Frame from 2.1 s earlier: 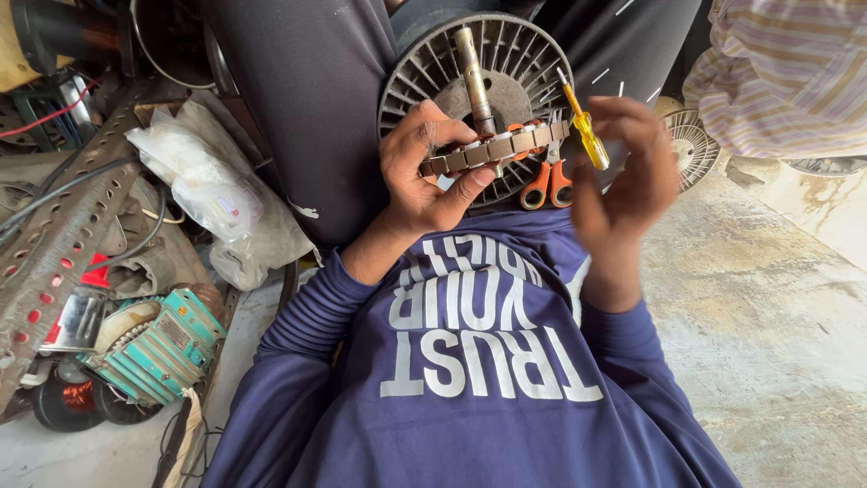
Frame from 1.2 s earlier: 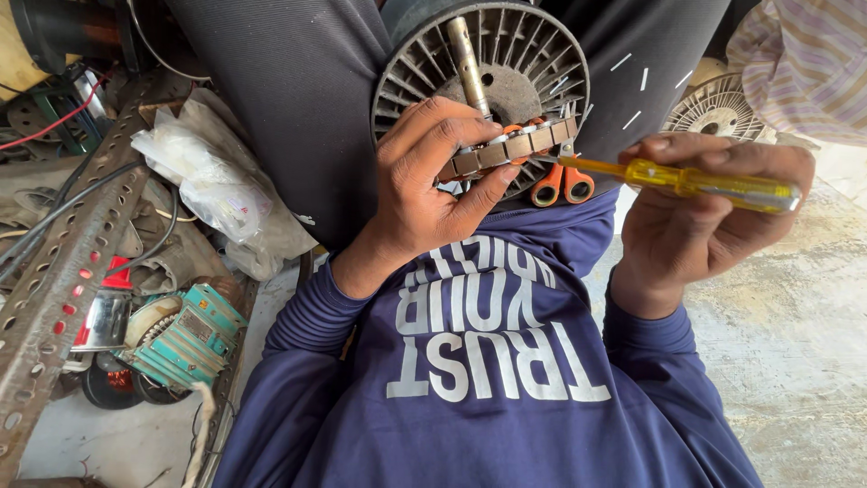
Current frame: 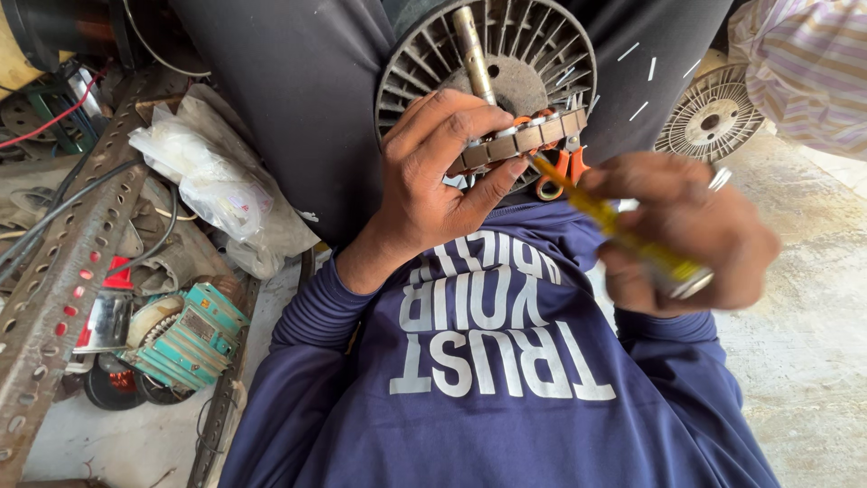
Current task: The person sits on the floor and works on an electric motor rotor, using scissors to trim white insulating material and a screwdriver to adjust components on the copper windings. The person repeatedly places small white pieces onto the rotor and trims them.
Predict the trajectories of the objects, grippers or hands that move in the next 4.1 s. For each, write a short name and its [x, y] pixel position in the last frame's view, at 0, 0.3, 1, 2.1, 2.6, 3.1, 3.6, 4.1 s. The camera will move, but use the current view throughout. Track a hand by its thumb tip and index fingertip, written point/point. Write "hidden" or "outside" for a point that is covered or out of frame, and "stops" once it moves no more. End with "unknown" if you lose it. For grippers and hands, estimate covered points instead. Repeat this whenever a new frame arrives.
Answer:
motor rotor with copper windings and shaft: [512, 141] [516, 141] [514, 138] [513, 145] [516, 145] [515, 146] [516, 144] [516, 158]
yellow screwdriver: [626, 233] [684, 168] [669, 174] [650, 218] [657, 215] [661, 214] [693, 194] [598, 123]
left hand: [527, 163]/[509, 126] [528, 161]/[509, 126] [527, 157]/[506, 122] [528, 165]/[508, 130] [531, 165]/[509, 131] [532, 167]/[509, 131] [533, 168]/[509, 129] [539, 178]/[537, 123]
right hand: [620, 228]/[706, 189] [719, 186]/[740, 153] [708, 196]/[724, 160] [672, 257]/[696, 216] [677, 253]/[710, 210] [683, 242]/[714, 205] [751, 218]/[757, 185] [598, 143]/[613, 153]

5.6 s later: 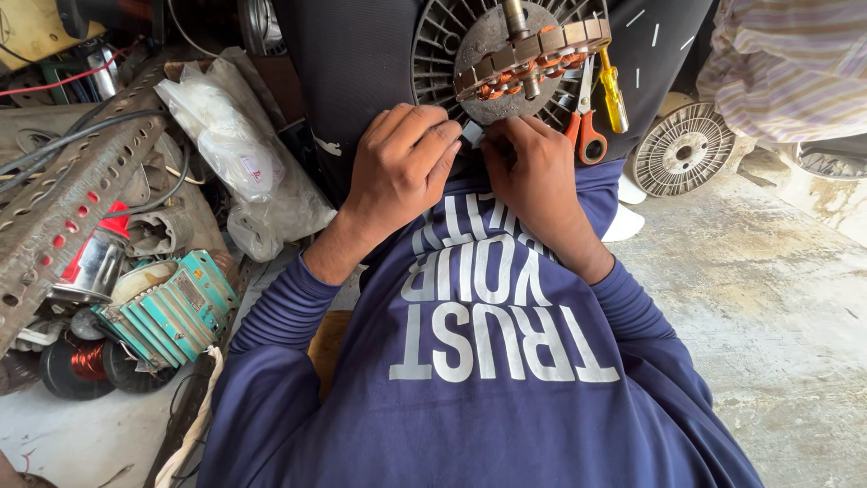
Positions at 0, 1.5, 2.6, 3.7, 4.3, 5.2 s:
motor rotor with copper windings and shaft: [530, 61] [530, 61] [530, 61] [528, 88] [524, 89] [527, 81]
small white insulation piece: [473, 133] [533, 187] [544, 191] [557, 136] [541, 97] [524, 94]
left hand: [456, 140]/[455, 128] [533, 185]/[523, 186] [540, 205]/[531, 192] [520, 118]/[497, 74] [505, 99]/[510, 64] [518, 91]/[512, 74]
right hand: [486, 145]/[494, 137] [547, 186]/[538, 175] [554, 198]/[553, 181] [564, 127]/[569, 129] [546, 88]/[555, 99] [530, 87]/[532, 73]

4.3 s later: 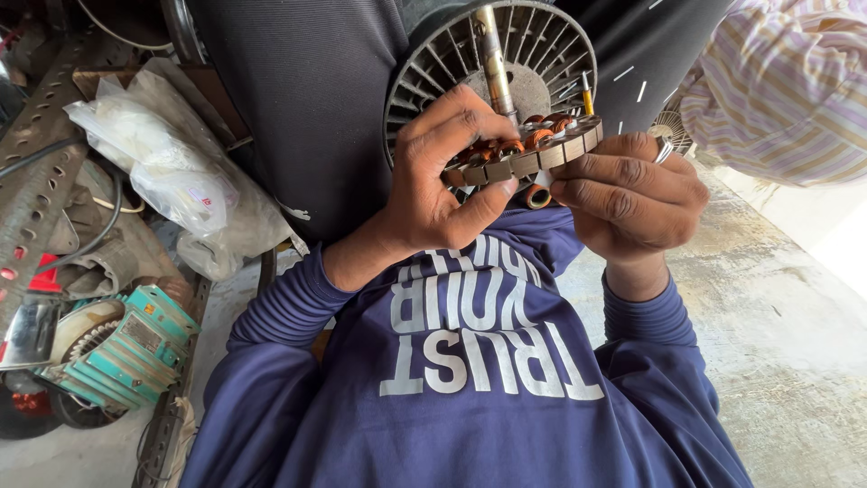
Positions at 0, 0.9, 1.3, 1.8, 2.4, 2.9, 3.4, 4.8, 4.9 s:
motor rotor with copper windings and shaft: [520, 153] [524, 149] [516, 171] [518, 164] [515, 154] [513, 154] [517, 154] [539, 155] [539, 155]
small white insulation piece: [543, 178] [526, 178] [525, 191] hidden hidden hidden hidden hidden hidden
left hand: [505, 182]/[510, 140] [518, 169]/[513, 152] [510, 196]/[506, 156] [509, 176]/[512, 166] [513, 178]/[515, 163] [513, 192]/[514, 162] [517, 196]/[517, 158] [458, 226]/[447, 204] [471, 232]/[460, 218]
right hand: [548, 168]/[558, 181] [531, 168]/[537, 162] [522, 192]/[560, 186] [530, 187]/[563, 189] [533, 181]/[560, 152] [543, 188]/[553, 142] [543, 191]/[564, 161] [482, 200]/[488, 186] [489, 204]/[496, 191]

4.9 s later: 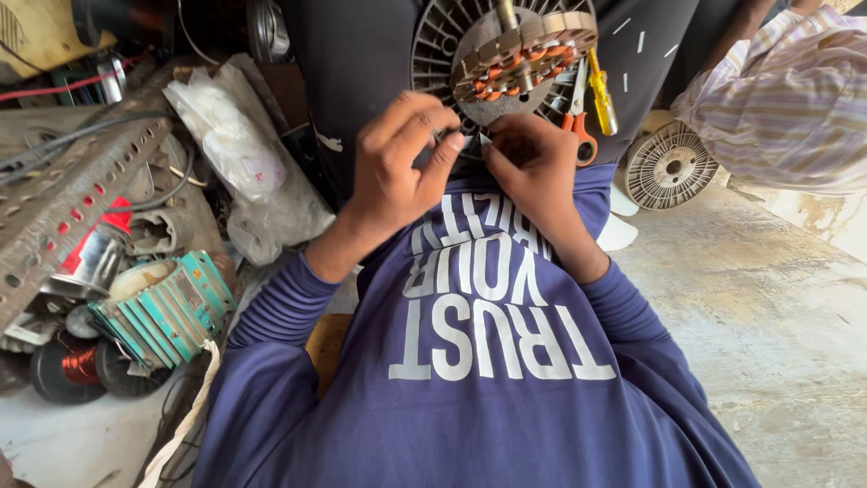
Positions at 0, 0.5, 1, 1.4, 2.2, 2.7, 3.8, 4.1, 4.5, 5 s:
motor rotor with copper windings and shaft: [522, 57] [522, 57] [522, 57] [522, 57] [522, 57] [522, 57] [502, 49] [508, 53] stops
small white insulation piece: [485, 138] [511, 170] [529, 185] [520, 182] [529, 182] [533, 170] [525, 64] [517, 62] hidden hidden
left hand: [460, 131]/[450, 121] [510, 167]/[505, 172] [529, 188]/[519, 193] [514, 179]/[515, 168] [531, 173]/[523, 176] [534, 172]/[527, 170] [492, 61]/[490, 34] [496, 68]/[484, 48] stops
right hand: [489, 147]/[494, 132] [527, 166]/[519, 156] [537, 182]/[528, 181] [520, 180]/[523, 174] [538, 186]/[535, 172] [538, 174]/[537, 165] [540, 56]/[533, 60] [527, 62]/[529, 48] [532, 55]/[530, 47] [519, 62]/[530, 49]

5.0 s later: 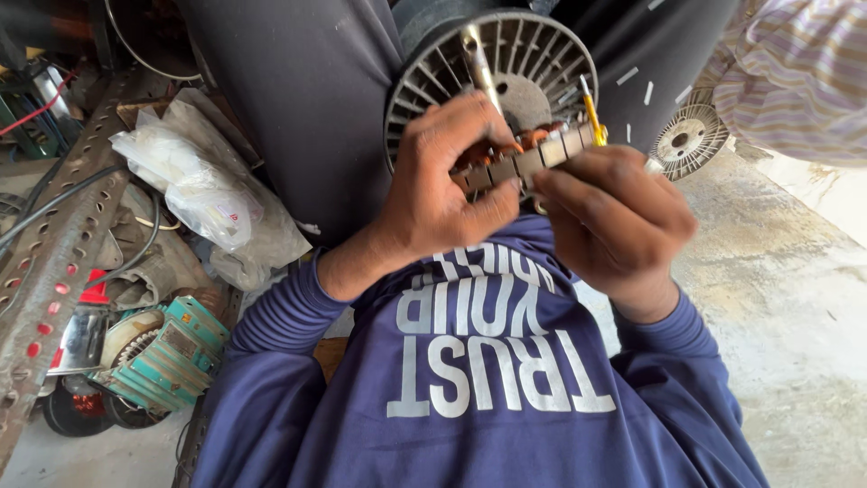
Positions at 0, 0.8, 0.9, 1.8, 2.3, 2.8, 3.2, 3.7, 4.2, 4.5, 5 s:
motor rotor with copper windings and shaft: [522, 157] [504, 154] [508, 151] [508, 155] [529, 156] stops
small white insulation piece: hidden hidden hidden hidden hidden [500, 228] [523, 267] [543, 281] [541, 280] [547, 294] [552, 294]
left hand: [505, 180]/[496, 162] [499, 168]/[496, 132] [498, 148]/[497, 137] [487, 179]/[493, 130] [433, 215]/[427, 212] [477, 264]/[469, 260] [523, 273]/[515, 270] [547, 308]/[536, 299] [544, 299]/[535, 288] [550, 307]/[542, 301] [560, 313]/[545, 310]
right hand: [532, 180]/[546, 177] [538, 170]/[572, 152] [534, 163]/[571, 152] [514, 204]/[527, 168] [484, 212]/[479, 198] [506, 222]/[511, 217] [541, 260]/[533, 246] [553, 267]/[551, 257] [555, 273]/[556, 261] [562, 283]/[555, 272] [562, 294]/[560, 280]

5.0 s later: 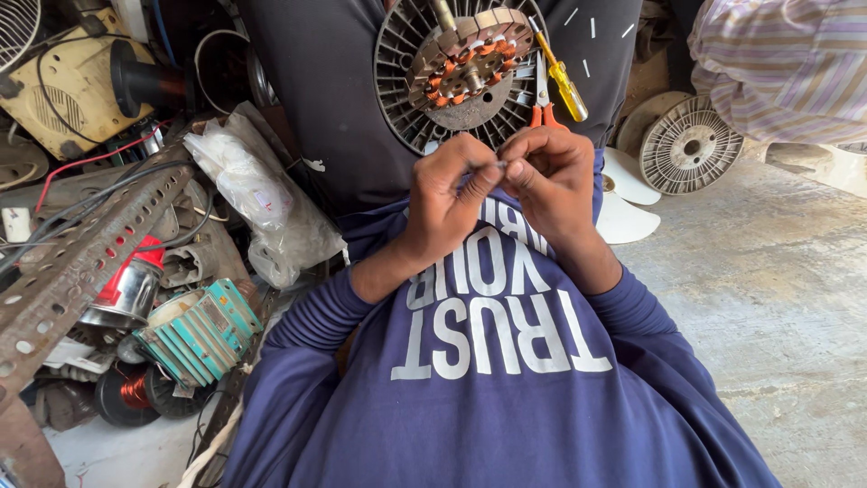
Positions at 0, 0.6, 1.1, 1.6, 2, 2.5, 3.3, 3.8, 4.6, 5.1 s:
motor rotor with copper windings and shaft: [469, 60] [469, 60] [469, 60] [469, 60] [469, 60] [462, 70] [464, 76] [469, 72] [469, 79] [463, 93]
small white insulation piece: [500, 164] [494, 158] [502, 165] [507, 168] [499, 147] [480, 90] [458, 61] [454, 62] hidden hidden
left hand: [502, 169]/[492, 174] [490, 164]/[488, 153] [492, 157]/[489, 163] [503, 161]/[495, 165] [495, 147]/[489, 148] [453, 68]/[425, 32] [439, 71]/[433, 42] [444, 69]/[437, 43] [438, 68]/[434, 42] [430, 66]/[423, 50]
right hand: [513, 169]/[512, 163] [504, 160]/[498, 148] [512, 170]/[507, 158] [516, 175]/[512, 163] [503, 151]/[509, 135] [496, 90]/[492, 86] [467, 56]/[467, 56] [465, 58]/[460, 49] [461, 58]/[454, 44] [466, 75]/[489, 68]

